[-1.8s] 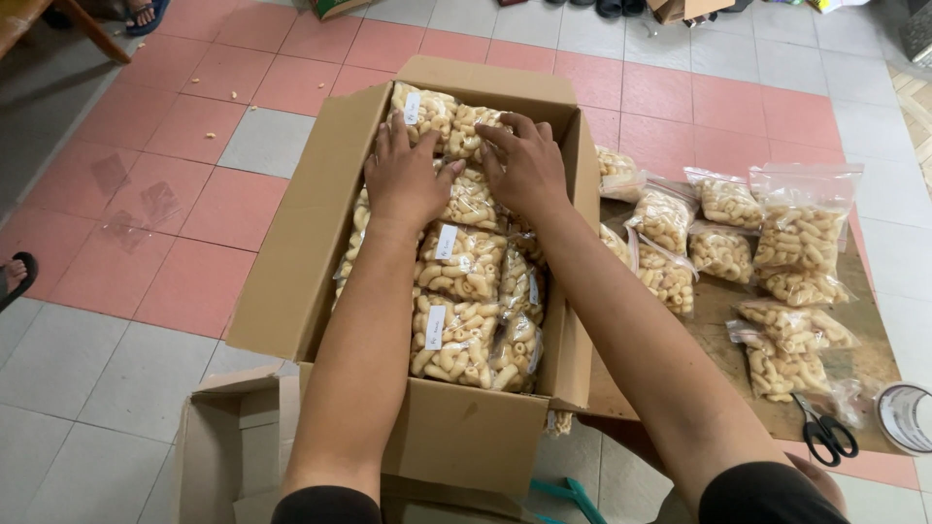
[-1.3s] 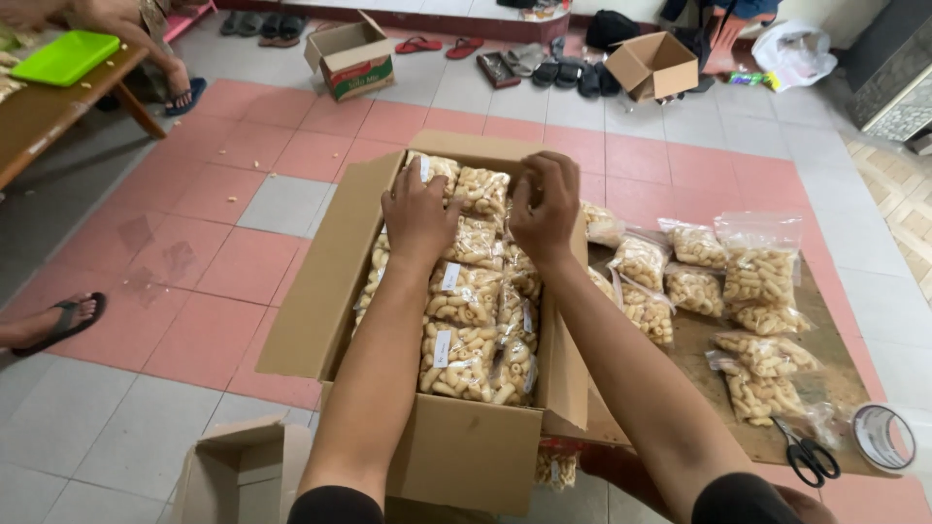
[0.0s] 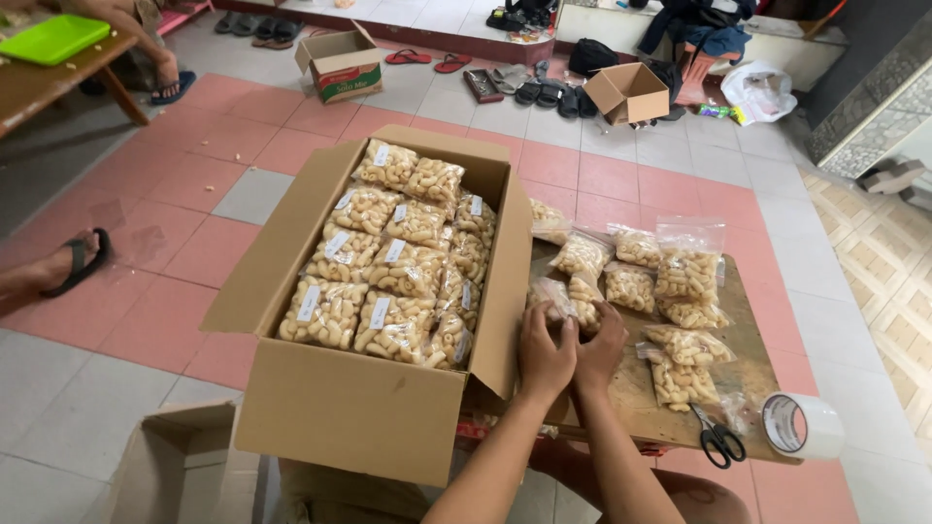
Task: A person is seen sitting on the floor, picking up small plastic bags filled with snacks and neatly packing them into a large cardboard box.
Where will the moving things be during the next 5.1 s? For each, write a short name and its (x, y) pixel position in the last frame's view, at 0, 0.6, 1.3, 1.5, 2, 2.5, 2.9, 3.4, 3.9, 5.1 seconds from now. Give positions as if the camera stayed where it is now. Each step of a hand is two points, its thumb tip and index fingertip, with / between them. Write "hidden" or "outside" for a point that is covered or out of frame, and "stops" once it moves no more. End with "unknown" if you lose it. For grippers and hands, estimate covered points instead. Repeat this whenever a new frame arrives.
clear snack bag with white label: (584, 301) (596, 310) (625, 351) (620, 356) (608, 359) (603, 361) (618, 333) (585, 339) (570, 334) (563, 359)
left hand: (571, 323)/(556, 303) (595, 344)/(585, 312) (613, 370)/(598, 326) (617, 375)/(595, 326) (609, 367)/(593, 327) (612, 364)/(590, 337) (624, 335)/(607, 305) (531, 348)/(512, 297) (547, 354)/(539, 319) (545, 356)/(545, 359)
right hand: (568, 320)/(593, 302) (592, 334)/(620, 316) (667, 347)/(651, 338) (653, 349)/(633, 341) (630, 351)/(625, 338) (638, 340)/(634, 344) (699, 311)/(665, 288) (649, 351)/(640, 325) (619, 365)/(602, 318) (576, 352)/(562, 352)

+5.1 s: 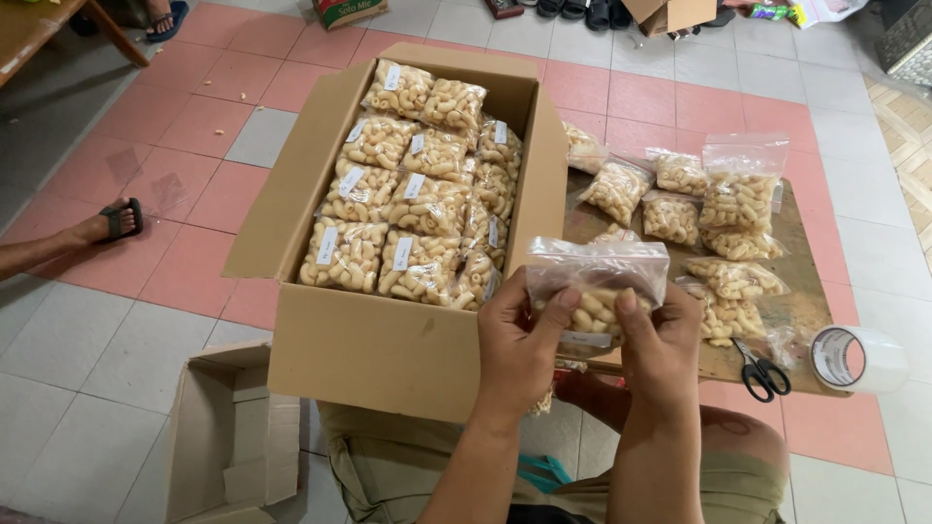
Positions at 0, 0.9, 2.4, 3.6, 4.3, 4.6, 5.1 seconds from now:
clear snack bag with white label: (597, 295) (570, 296) (605, 290) (592, 287) (595, 277) (575, 271) (580, 266)
left hand: (581, 290)/(581, 294) (587, 302)/(581, 299) (604, 331)/(574, 265) (601, 323)/(536, 228) (591, 319)/(544, 252) (573, 296)/(537, 253) (579, 298)/(541, 250)
right hand: (615, 284)/(598, 287) (619, 286)/(613, 296) (678, 278)/(718, 259) (595, 317)/(629, 251) (602, 294)/(626, 240) (591, 292)/(601, 245) (599, 279)/(609, 250)

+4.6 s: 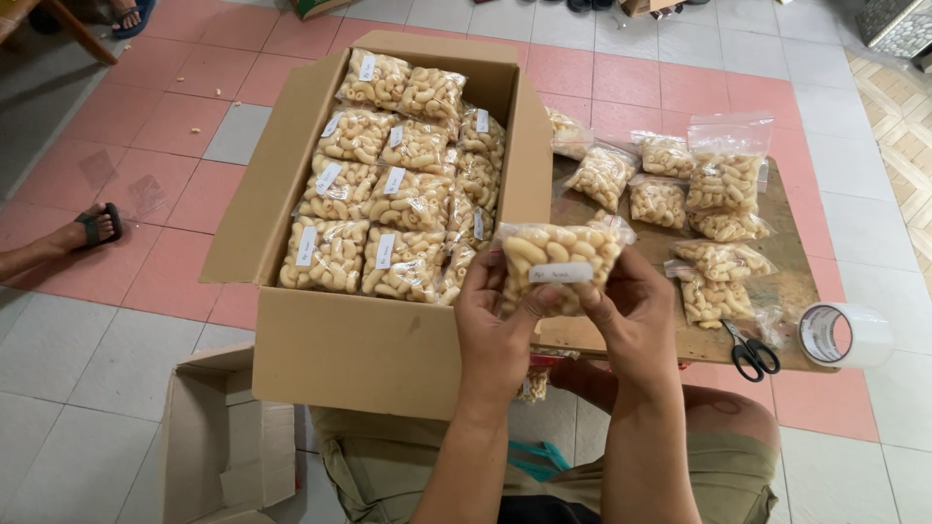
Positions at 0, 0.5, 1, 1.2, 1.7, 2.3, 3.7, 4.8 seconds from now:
clear snack bag with white label: (559, 263) (564, 258) (573, 259) (566, 260) (573, 259) (573, 259) (577, 257) (537, 245)
left hand: (557, 290)/(521, 247) (564, 291)/(524, 243) (574, 299)/(532, 248) (563, 289)/(529, 250) (577, 299)/(532, 249) (573, 293)/(530, 246) (572, 294)/(536, 253) (509, 281)/(475, 250)
right hand: (575, 285)/(586, 235) (584, 271)/(594, 240) (596, 266)/(595, 250) (597, 269)/(596, 244) (585, 274)/(591, 245) (597, 268)/(603, 239) (594, 267)/(590, 249) (561, 251)/(567, 214)

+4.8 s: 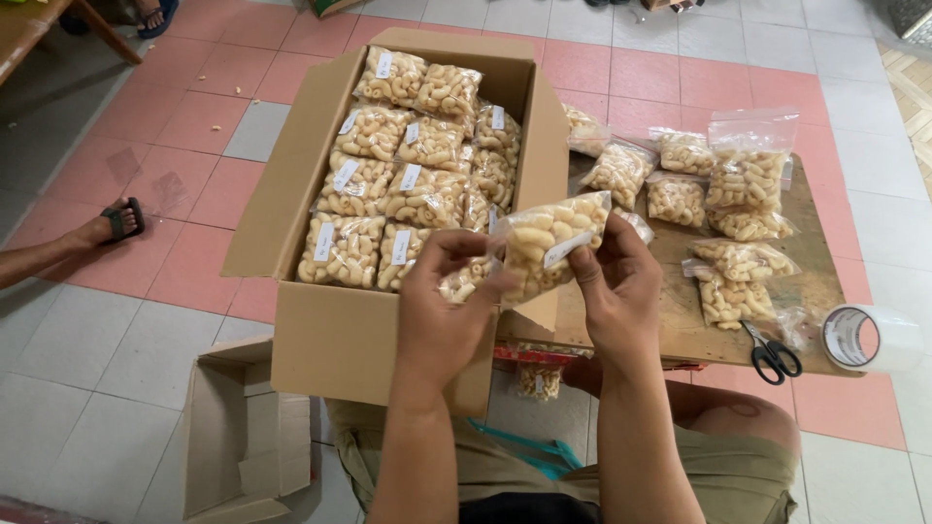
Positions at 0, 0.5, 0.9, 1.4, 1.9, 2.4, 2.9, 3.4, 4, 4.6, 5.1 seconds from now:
clear snack bag with white label: (550, 245) (481, 204) (464, 264) (464, 265) (468, 262) (480, 210) (487, 160) (479, 161) (475, 160) (492, 157) (492, 157)
left hand: (523, 279)/(489, 249) (429, 241)/(427, 215) (415, 246)/(431, 229) (424, 243)/(430, 232) (436, 240)/(429, 231) (438, 244)/(428, 216) (435, 240)/(426, 213) (438, 240)/(426, 216) (436, 236)/(422, 216) (580, 239)/(565, 214) (678, 291)/(659, 262)
right hand: (575, 250)/(581, 214) (500, 204)/(502, 158) (478, 254)/(467, 224) (478, 252)/(469, 226) (483, 248)/(471, 219) (490, 190)/(478, 170) (503, 145)/(487, 120) (487, 147)/(474, 116) (468, 163)/(470, 146) (543, 216)/(548, 172) (637, 245)/(648, 224)

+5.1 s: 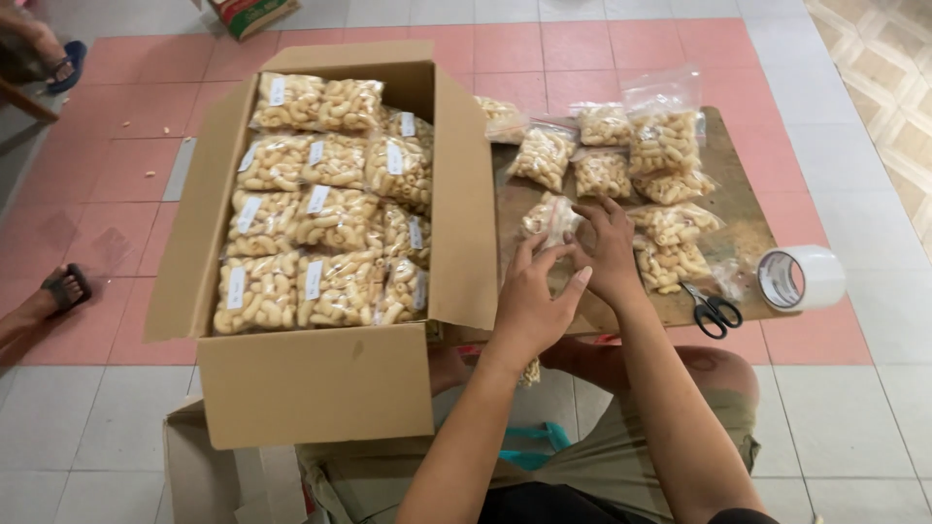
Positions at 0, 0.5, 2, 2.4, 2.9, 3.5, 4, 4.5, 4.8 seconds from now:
clear snack bag with white label and red zip strip: (676, 223) (676, 223) (620, 235) (628, 231) (553, 274) (553, 278) (557, 285) stops
left hand: (592, 276)/(575, 249) (654, 268)/(646, 241) (605, 299)/(606, 274) (596, 269)/(560, 250) (553, 272)/(539, 255) (542, 284)/(533, 263) (559, 304)/(531, 257) (546, 285)/(517, 280) (540, 281)/(519, 285)
right hand: (565, 231)/(573, 208) (685, 224)/(722, 204) (610, 266)/(632, 249) (651, 254)/(652, 246) (583, 285)/(568, 274) (595, 282)/(608, 266) (569, 290)/(565, 295) (575, 278)/(576, 271) (579, 278)/(578, 276)

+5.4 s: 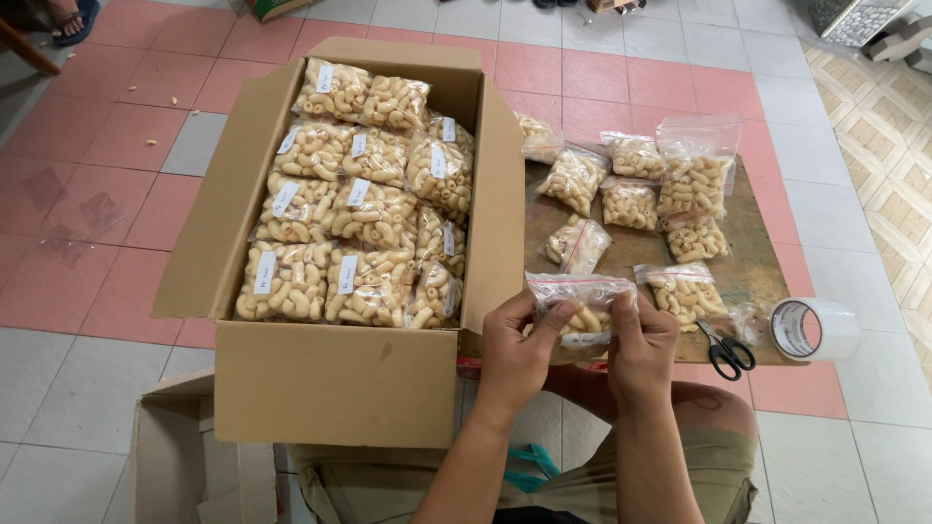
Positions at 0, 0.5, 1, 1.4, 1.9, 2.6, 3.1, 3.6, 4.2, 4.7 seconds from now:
clear snack bag with white label and red zip strip: (580, 309) (589, 305) (580, 309) (581, 306) (606, 304) (584, 315) (594, 302) (591, 292) (586, 285) (583, 285)
left hand: (576, 305)/(575, 319) (598, 322)/(581, 312) (591, 320)/(583, 323) (591, 318)/(583, 316) (600, 340)/(574, 302) (586, 333)/(543, 287) (594, 327)/(531, 262) (585, 318)/(552, 281) (595, 322)/(545, 263) (592, 326)/(551, 267)
right hand: (624, 293)/(603, 319) (591, 309)/(589, 315) (604, 303)/(598, 322) (595, 313)/(593, 321) (644, 288)/(704, 273) (605, 334)/(601, 286) (595, 321)/(629, 264) (596, 311)/(616, 281) (594, 307)/(605, 276) (588, 312)/(600, 288)

